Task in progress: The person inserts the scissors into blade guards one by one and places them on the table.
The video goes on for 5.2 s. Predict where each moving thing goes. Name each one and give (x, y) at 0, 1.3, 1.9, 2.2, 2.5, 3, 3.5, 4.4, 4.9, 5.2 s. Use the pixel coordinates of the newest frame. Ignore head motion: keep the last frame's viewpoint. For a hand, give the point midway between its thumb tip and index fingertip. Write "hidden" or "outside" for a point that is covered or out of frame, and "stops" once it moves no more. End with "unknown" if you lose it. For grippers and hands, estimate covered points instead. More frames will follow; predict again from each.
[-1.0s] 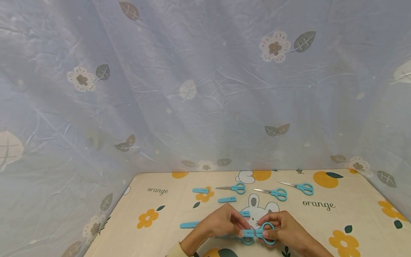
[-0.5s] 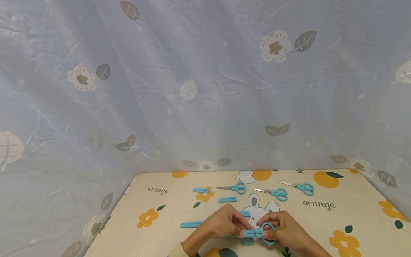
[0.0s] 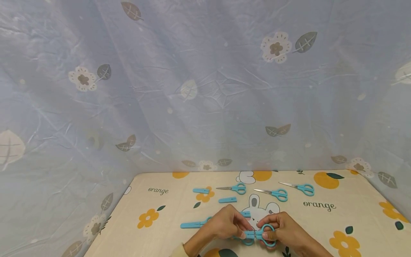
blue-handled scissors: (261, 235) (261, 235) (262, 234) (262, 233) (264, 232) (266, 230) (274, 229) (285, 229) stops
blue blade guard: (249, 235) (250, 235) (251, 234) (251, 233) (251, 231) (251, 230) (256, 228) (266, 228) stops
left hand: (246, 233) (248, 233) (250, 231) (250, 230) (250, 229) (247, 226) (245, 220) (235, 213) (226, 212) (221, 210)
right hand: (258, 231) (256, 232) (259, 230) (260, 229) (261, 227) (265, 224) (273, 221) (285, 220) (289, 219) (291, 218)

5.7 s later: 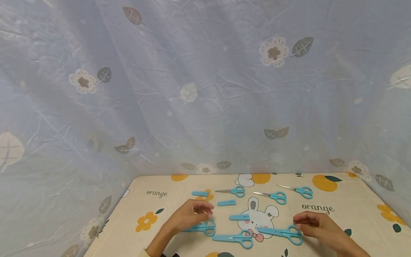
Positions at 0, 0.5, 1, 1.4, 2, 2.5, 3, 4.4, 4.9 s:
left hand: (213, 212) (212, 209) (222, 205) (229, 206) (237, 209) (242, 213) (242, 216) (238, 220) (236, 218)
right hand: (294, 220) (295, 215) (290, 204) (287, 198) (280, 196) (276, 195) (273, 197) (274, 199) (279, 199)

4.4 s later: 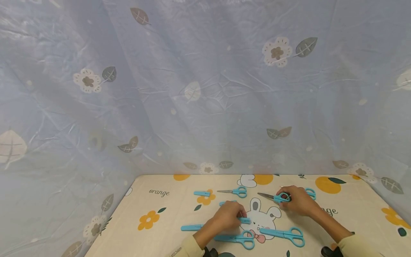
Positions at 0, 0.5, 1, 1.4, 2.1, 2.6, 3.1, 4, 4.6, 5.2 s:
blue-handled scissors: (276, 198) (282, 202) (288, 213) (286, 227) (284, 233) (284, 233) (282, 234) (272, 231) (271, 232) (268, 233)
blue blade guard: (244, 221) (240, 219) (230, 216) (228, 219) (227, 221) (226, 221) (228, 223) (235, 224) (238, 228) (239, 230)
left hand: (240, 220) (238, 218) (227, 216) (225, 218) (224, 220) (223, 219) (225, 221) (231, 221) (235, 225) (236, 227)
right hand: (277, 200) (282, 200) (288, 211) (286, 222) (283, 228) (283, 228) (281, 230) (271, 224) (270, 227) (267, 228)

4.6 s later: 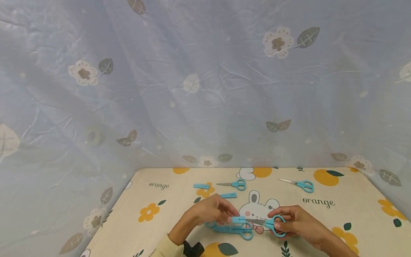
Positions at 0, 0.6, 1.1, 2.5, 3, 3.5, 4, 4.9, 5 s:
blue-handled scissors: (270, 223) (266, 224) (264, 224) (264, 225) (264, 222) (263, 226) (262, 229) stops
blue blade guard: (238, 220) (239, 222) (242, 223) (246, 223) (246, 220) (247, 226) (248, 229) stops
left hand: (234, 217) (235, 219) (238, 220) (243, 220) (241, 219) (242, 224) (244, 227) stops
right hand: (269, 219) (265, 220) (263, 220) (264, 221) (264, 218) (263, 223) (261, 225) stops

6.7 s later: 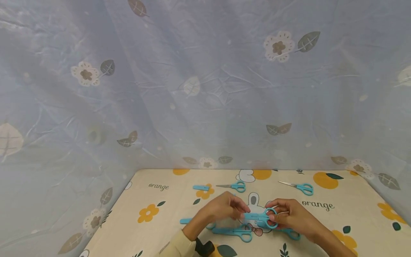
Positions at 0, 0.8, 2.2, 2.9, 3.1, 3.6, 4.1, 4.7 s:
blue blade guard: (250, 216) (255, 209) (258, 212) (257, 214) (257, 213) (258, 213) (254, 213) (254, 213)
left hand: (245, 214) (249, 207) (252, 209) (252, 209) (253, 210) (253, 211) (249, 205) (247, 203)
right hand: (267, 212) (272, 205) (275, 206) (276, 207) (276, 207) stops

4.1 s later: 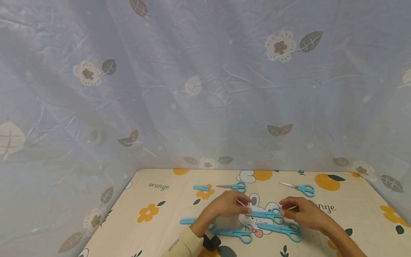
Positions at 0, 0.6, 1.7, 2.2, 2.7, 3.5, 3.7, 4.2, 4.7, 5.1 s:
left hand: (250, 206) (247, 203) (231, 198) (223, 195) (225, 195) stops
right hand: (278, 207) (279, 206) (291, 202) (300, 197) (306, 190) (306, 186) (305, 185) (302, 185) (300, 187) (301, 189)

